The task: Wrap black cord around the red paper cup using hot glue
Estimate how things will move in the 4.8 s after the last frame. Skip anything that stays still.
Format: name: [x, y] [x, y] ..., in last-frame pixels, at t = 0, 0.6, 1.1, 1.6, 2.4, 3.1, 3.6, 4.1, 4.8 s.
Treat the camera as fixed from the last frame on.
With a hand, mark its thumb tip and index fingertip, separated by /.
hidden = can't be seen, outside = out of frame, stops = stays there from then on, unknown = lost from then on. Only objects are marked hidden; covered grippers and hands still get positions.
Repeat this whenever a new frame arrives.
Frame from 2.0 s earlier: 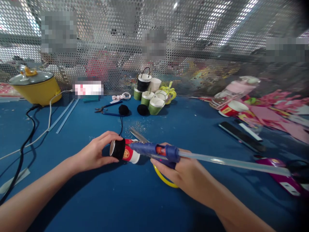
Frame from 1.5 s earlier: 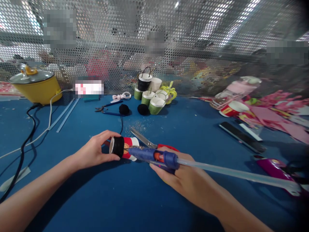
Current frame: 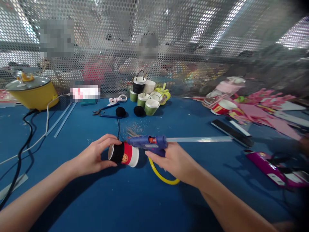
red paper cup: [124, 155] [125, 156] [127, 157] [126, 152] [129, 158] [130, 154] [125, 151] [124, 152] [121, 153]
blue hot glue gun: [151, 142] [149, 121] [149, 125] stops
black cord: [119, 130] [119, 130] [118, 129] [128, 135] [127, 138] [124, 130] [123, 130] [121, 131] [119, 132]
left hand: [117, 162]/[121, 145] [116, 162]/[124, 147] [117, 163]/[126, 150] [121, 160]/[121, 141] [122, 170]/[125, 148] [114, 155]/[125, 151] [121, 159]/[118, 135] [122, 156]/[118, 143] [121, 154]/[117, 143]
right hand: [147, 150]/[153, 159] [148, 123]/[152, 130] [115, 133]/[118, 145] [127, 121]/[131, 127] [122, 131]/[126, 137] [121, 135]/[128, 139] [122, 133]/[128, 138] [119, 135]/[124, 140] [117, 137]/[123, 141]

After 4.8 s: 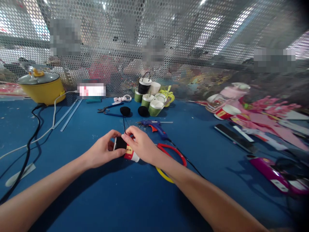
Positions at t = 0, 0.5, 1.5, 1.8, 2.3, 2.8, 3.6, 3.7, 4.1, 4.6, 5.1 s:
red paper cup: [127, 150] [131, 158] [132, 156] [128, 147] [125, 147] [123, 145] [123, 145] [123, 145] [123, 146] [124, 149] [125, 149]
blue hot glue gun: [153, 125] [153, 125] [153, 125] [153, 125] [155, 125] [155, 146] [154, 148] [154, 148] [155, 150] [156, 147] [158, 144]
black cord: [125, 130] [128, 128] [128, 122] [111, 129] [111, 130] [110, 128] [110, 128] [110, 129] [111, 130] [111, 132] [112, 134]
left hand: [126, 150]/[122, 140] [128, 159]/[127, 147] [127, 161]/[120, 118] [124, 150]/[115, 114] [122, 152]/[116, 116] [120, 147]/[114, 116] [120, 149]/[115, 116] [120, 149]/[116, 116] [120, 152]/[117, 117] [118, 154]/[120, 119] [118, 155]/[122, 120]
right hand: [123, 134]/[128, 138] [124, 109]/[125, 110] [146, 105]/[144, 110] [159, 133]/[157, 132] [152, 133]/[154, 135] [150, 150]/[152, 153] [151, 152]/[153, 157] [151, 153]/[152, 157] [151, 153]/[148, 154] [152, 151]/[148, 154] [152, 148]/[149, 151]

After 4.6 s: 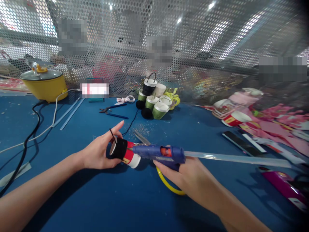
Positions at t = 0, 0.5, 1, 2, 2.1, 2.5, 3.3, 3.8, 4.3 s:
red paper cup: [126, 153] [127, 153] [127, 152] [125, 150] [126, 151] [128, 153] [124, 149] [124, 153] [130, 158]
blue hot glue gun: [162, 153] [163, 150] [161, 147] [160, 154] [161, 153] [160, 147] [155, 128] [160, 133] [160, 133]
black cord: [113, 134] [113, 136] [113, 135] [112, 132] [112, 133] [112, 138] [111, 132] [111, 136] [131, 133]
left hand: [118, 158]/[122, 120] [119, 158]/[125, 122] [119, 159]/[124, 122] [120, 155]/[119, 117] [119, 156]/[121, 119] [120, 158]/[128, 125] [119, 155]/[121, 118] [120, 156]/[121, 118] [122, 164]/[126, 124]
right hand: [156, 157]/[152, 161] [156, 154]/[152, 157] [157, 153]/[153, 156] [159, 160]/[153, 159] [158, 158]/[152, 158] [156, 152]/[158, 160] [155, 127]/[159, 134] [115, 145]/[116, 148] [130, 131]/[133, 135]

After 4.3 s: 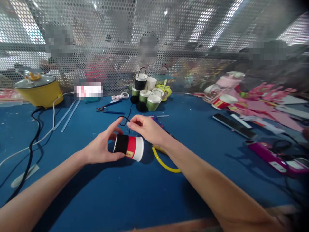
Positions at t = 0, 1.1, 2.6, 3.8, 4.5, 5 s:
red paper cup: [129, 147] [129, 141] [129, 142] [134, 157] [129, 146] [127, 144]
blue hot glue gun: [154, 119] [154, 119] [154, 119] [154, 119] [151, 115] [159, 131]
black cord: [128, 125] [127, 123] [126, 124] [113, 132] [110, 134] [110, 133]
left hand: [123, 153]/[122, 118] [126, 148]/[121, 119] [126, 147]/[122, 119] [129, 160]/[131, 131] [126, 150]/[117, 116] [124, 148]/[117, 115]
right hand: [126, 123]/[130, 127] [128, 125]/[131, 130] [126, 127]/[130, 132] [107, 118]/[111, 122] [157, 124]/[155, 119] [152, 140]/[153, 146]

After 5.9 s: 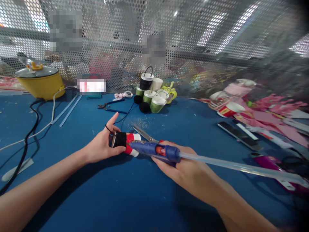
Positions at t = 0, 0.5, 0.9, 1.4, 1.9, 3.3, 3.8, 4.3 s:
blue hot glue gun: [157, 151] [161, 145] [162, 148] [161, 139] [160, 138] [159, 152] [160, 148] [164, 127]
left hand: [125, 147]/[117, 113] [123, 150]/[122, 114] [122, 151]/[123, 114] [122, 152]/[127, 119] [121, 152]/[128, 120] [124, 149]/[118, 113] [123, 150]/[119, 113] [122, 152]/[123, 115]
right hand: [156, 155]/[153, 158] [157, 150]/[151, 153] [162, 155]/[153, 156] [158, 148]/[157, 155] [157, 147]/[158, 157] [168, 159]/[154, 157] [158, 151]/[154, 154] [157, 134]/[164, 143]

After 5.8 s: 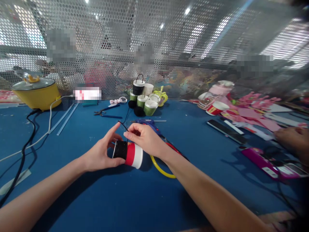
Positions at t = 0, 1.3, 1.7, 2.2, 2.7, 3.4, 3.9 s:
black cord: [124, 126] [126, 129] [124, 131] [125, 130] [125, 131] [126, 135] [111, 137]
left hand: [123, 158]/[119, 123] [126, 161]/[125, 127] [125, 148]/[122, 132] [124, 152]/[122, 129] [125, 153]/[122, 130] [127, 160]/[126, 136] [128, 162]/[118, 121]
right hand: [123, 133]/[128, 137] [128, 133]/[132, 139] [125, 137]/[128, 141] [126, 134]/[129, 139] [126, 135]/[129, 140] [121, 126]/[124, 128] [141, 117]/[139, 120]

